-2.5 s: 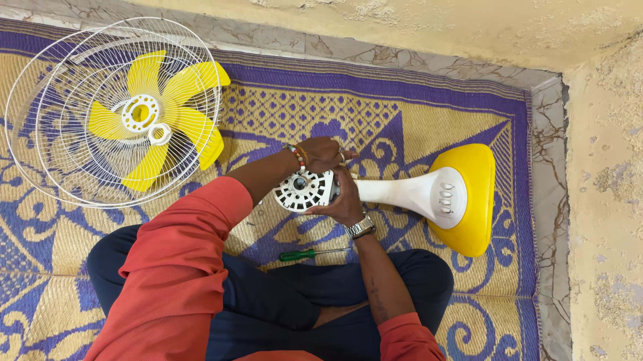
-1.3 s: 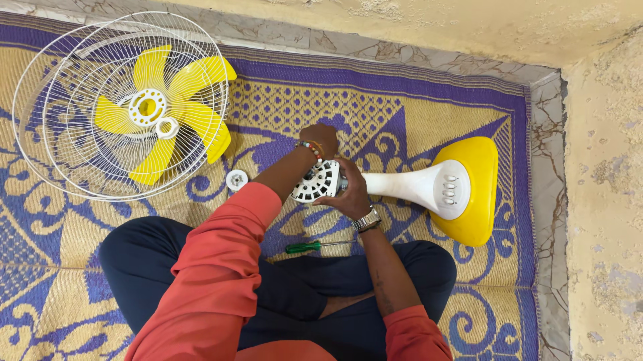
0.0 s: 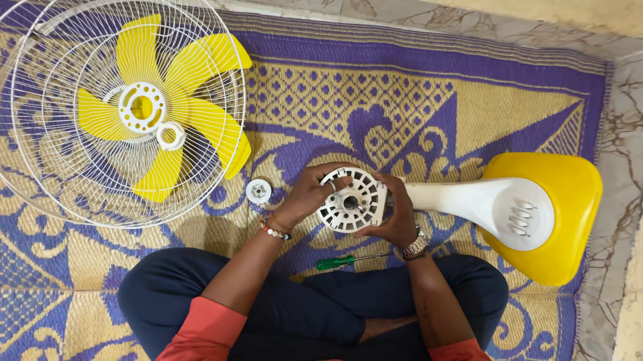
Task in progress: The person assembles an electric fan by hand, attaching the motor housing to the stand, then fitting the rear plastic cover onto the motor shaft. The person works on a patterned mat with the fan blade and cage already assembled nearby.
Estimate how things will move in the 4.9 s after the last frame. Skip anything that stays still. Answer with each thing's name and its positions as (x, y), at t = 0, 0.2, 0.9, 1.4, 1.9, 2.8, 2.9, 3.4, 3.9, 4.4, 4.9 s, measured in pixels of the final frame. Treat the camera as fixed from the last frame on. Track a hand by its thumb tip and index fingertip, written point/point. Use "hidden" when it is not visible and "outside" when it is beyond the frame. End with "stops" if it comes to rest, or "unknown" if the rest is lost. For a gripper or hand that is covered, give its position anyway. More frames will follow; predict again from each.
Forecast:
left hand: (350, 181)/(356, 172) (350, 181)/(357, 172) (350, 180)/(345, 172) (346, 179)/(345, 172) (346, 181)/(352, 169) (335, 173)/(350, 171) (337, 175)/(348, 170) (343, 181)/(345, 170) (354, 185)/(339, 162) (351, 179)/(335, 164) (350, 182)/(348, 165)
right hand: (355, 237)/(379, 176) (355, 237)/(379, 177) (353, 237)/(379, 176) (354, 238)/(378, 179) (354, 239)/(377, 180) (354, 239)/(373, 179) (354, 239)/(373, 180) (355, 237)/(374, 178) (354, 238)/(380, 176) (352, 236)/(377, 173) (382, 190)/(370, 176)

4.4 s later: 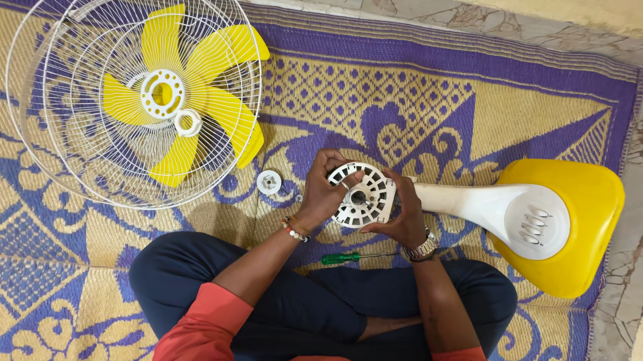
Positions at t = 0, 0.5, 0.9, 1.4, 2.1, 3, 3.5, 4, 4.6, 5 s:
left hand: (360, 176)/(345, 159) (359, 178)/(358, 160) (359, 178)/(360, 166) (359, 177)/(358, 166) (341, 171)/(351, 167) (341, 165)/(354, 168) (342, 165)/(355, 162) (335, 155)/(356, 171) (343, 166)/(360, 165) (348, 168)/(356, 164)
right hand: (358, 233)/(387, 171) (392, 188)/(380, 173) (387, 185)/(378, 174) (386, 186)/(380, 172) (388, 185)/(381, 172) (394, 183)/(381, 175) (390, 200)/(389, 172) (392, 205)/(386, 177) stops

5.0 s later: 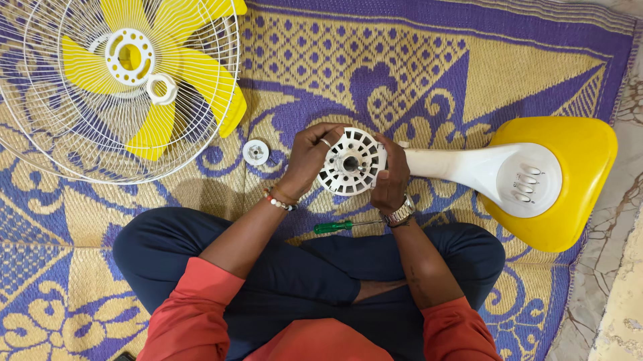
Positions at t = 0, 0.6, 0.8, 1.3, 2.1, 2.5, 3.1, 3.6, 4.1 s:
left hand: (339, 132)/(347, 129) (331, 123)/(352, 134) (328, 122)/(351, 134) (331, 128)/(349, 129) (338, 134)/(346, 130) (331, 135)/(347, 133) (331, 132)/(348, 131) (332, 138)/(347, 134) (332, 137)/(346, 129)
right hand: (386, 169)/(382, 137) (384, 168)/(380, 140) (383, 165)/(380, 141) (393, 168)/(384, 137) (399, 166)/(395, 149) (370, 165)/(377, 143) (370, 160)/(376, 149) (370, 163)/(377, 152) (373, 165)/(379, 155)

